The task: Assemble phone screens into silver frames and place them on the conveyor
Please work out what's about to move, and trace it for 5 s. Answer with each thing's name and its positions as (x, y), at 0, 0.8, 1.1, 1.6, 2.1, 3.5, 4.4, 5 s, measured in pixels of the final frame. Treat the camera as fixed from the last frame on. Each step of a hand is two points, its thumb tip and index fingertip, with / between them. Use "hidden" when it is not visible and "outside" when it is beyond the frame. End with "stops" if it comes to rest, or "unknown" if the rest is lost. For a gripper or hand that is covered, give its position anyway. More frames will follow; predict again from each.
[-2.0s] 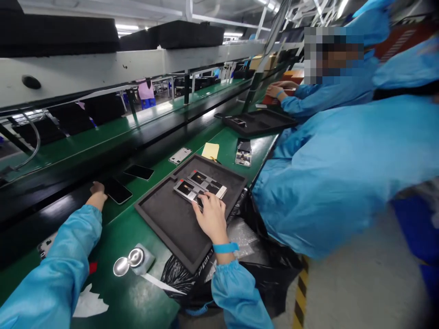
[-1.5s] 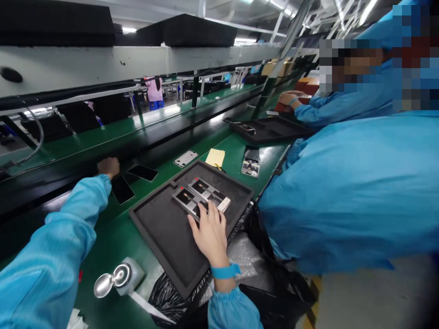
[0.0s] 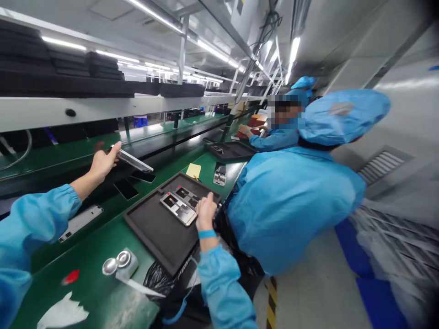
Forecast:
silver phone frame: (132, 160) (6, 264) outside outside outside outside outside outside
phone screen panel: (178, 208) (178, 208) (173, 204) (164, 196) outside outside outside outside
left hand: (122, 144)/(113, 147) outside/(42, 200) outside/(20, 233) outside/(16, 253) outside/(18, 263) outside outside outside
right hand: (203, 192)/(196, 209) (174, 216)/(179, 204) unknown

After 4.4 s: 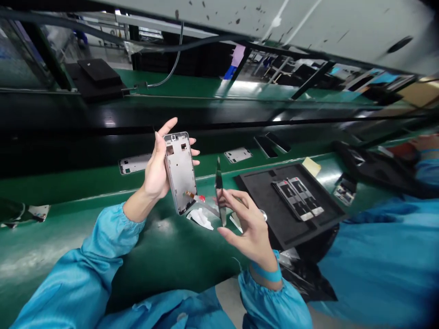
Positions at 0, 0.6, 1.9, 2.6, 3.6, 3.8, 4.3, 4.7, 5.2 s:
silver phone frame: (180, 173) (187, 170) (195, 179) (210, 224) (192, 184) (205, 188) (297, 150) (252, 143) (263, 144)
phone screen panel: (220, 192) (201, 195) (193, 172) (215, 226) (193, 184) (205, 188) (292, 150) (252, 143) (263, 144)
left hand: (157, 126)/(177, 118) (168, 131)/(179, 119) (202, 152)/(195, 143) (219, 175)/(240, 181) (155, 124)/(178, 133) (152, 129)/(177, 135) (243, 100)/(264, 101) (250, 119)/(242, 121) (281, 124)/(273, 121)
right hand: (215, 223)/(222, 191) (205, 225)/(206, 191) (175, 207)/(184, 175) (250, 190)/(218, 209) (186, 216)/(188, 234) (196, 233)/(186, 239) (312, 225)/(262, 206) (297, 203)/(299, 196) (297, 206)/(305, 198)

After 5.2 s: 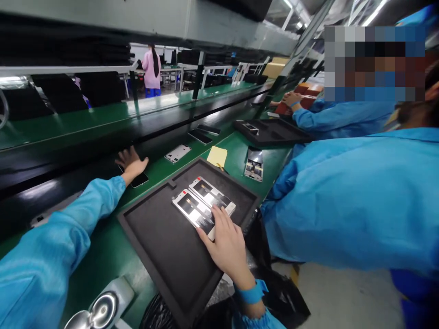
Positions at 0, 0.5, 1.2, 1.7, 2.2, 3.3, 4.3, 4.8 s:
silver phone frame: (178, 153) (178, 153) (73, 206) (90, 304) (126, 260) (46, 303) (69, 239) (72, 252)
phone screen panel: (194, 212) (194, 212) (185, 212) outside outside outside outside outside
left hand: (147, 142)/(145, 140) (174, 140)/(172, 139) outside unknown
right hand: (201, 226)/(209, 208) (202, 227)/(212, 210) (187, 223)/(196, 234) outside unknown

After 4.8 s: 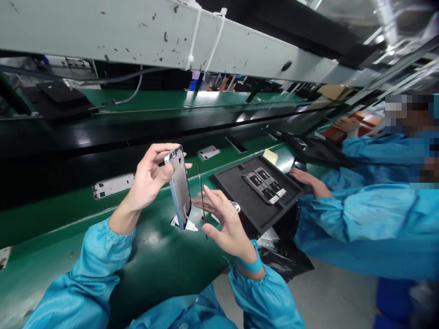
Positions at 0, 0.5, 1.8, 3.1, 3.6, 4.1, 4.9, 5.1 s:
silver phone frame: (179, 186) (184, 191) (196, 218) (169, 185) (194, 160) (212, 147) hidden hidden
phone screen panel: (202, 194) (197, 197) (196, 218) (170, 185) (194, 160) (212, 147) hidden hidden
silver phone frame: (208, 152) (208, 152) (208, 152) (208, 152) (208, 152) (208, 152) (268, 136) (274, 135)
left hand: (172, 165)/(176, 150) (179, 171)/(180, 155) (191, 171)/(214, 181) (141, 142)/(155, 140) (172, 124)/(188, 126) (221, 127)/(214, 126) (240, 146)/(237, 137) (239, 146)/(235, 124)
right hand: (201, 228)/(199, 187) (192, 226)/(195, 183) (222, 181)/(212, 209) (177, 229)/(168, 237) (260, 227)/(227, 225) (263, 191)/(267, 185) (267, 194)/(275, 190) (267, 193)/(275, 190)

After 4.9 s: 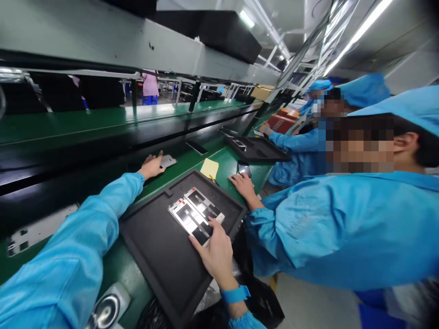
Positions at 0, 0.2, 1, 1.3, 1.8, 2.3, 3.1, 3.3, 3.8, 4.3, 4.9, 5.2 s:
silver phone frame: (166, 162) (148, 168) outside outside outside outside outside outside outside outside outside outside
phone screen panel: (191, 222) (190, 223) (131, 272) outside hidden hidden hidden hidden hidden hidden hidden outside
left hand: (166, 168)/(163, 158) (150, 175)/(144, 147) outside unknown
right hand: (193, 234)/(206, 222) (193, 233)/(206, 222) (115, 287)/(138, 270) outside unknown

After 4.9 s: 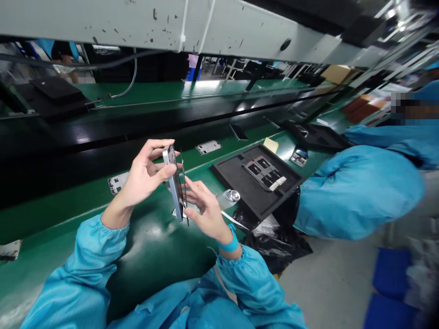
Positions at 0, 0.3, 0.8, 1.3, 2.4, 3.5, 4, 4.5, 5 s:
silver phone frame: (174, 182) (173, 183) (174, 187) (171, 178) (153, 178) (156, 174) (201, 141) (214, 139) (211, 133)
phone screen panel: (185, 187) (185, 185) (181, 183) (175, 175) (153, 178) (157, 174) (201, 141) (214, 139) (211, 133)
left hand: (179, 167)/(173, 146) (180, 166)/(172, 147) (184, 171)/(174, 149) (177, 162)/(175, 145) (122, 129)/(150, 134) (113, 140)/(144, 134) (194, 115)/(198, 117) (229, 122)/(224, 120) (242, 138)/(238, 130)
right hand: (184, 211)/(181, 176) (181, 211)/(181, 173) (178, 210)/(181, 171) (166, 206)/(166, 177) (183, 203)/(170, 218) (164, 221)/(166, 225) (266, 184)/(256, 194) (261, 181)/(266, 174) (262, 183)/(267, 175)

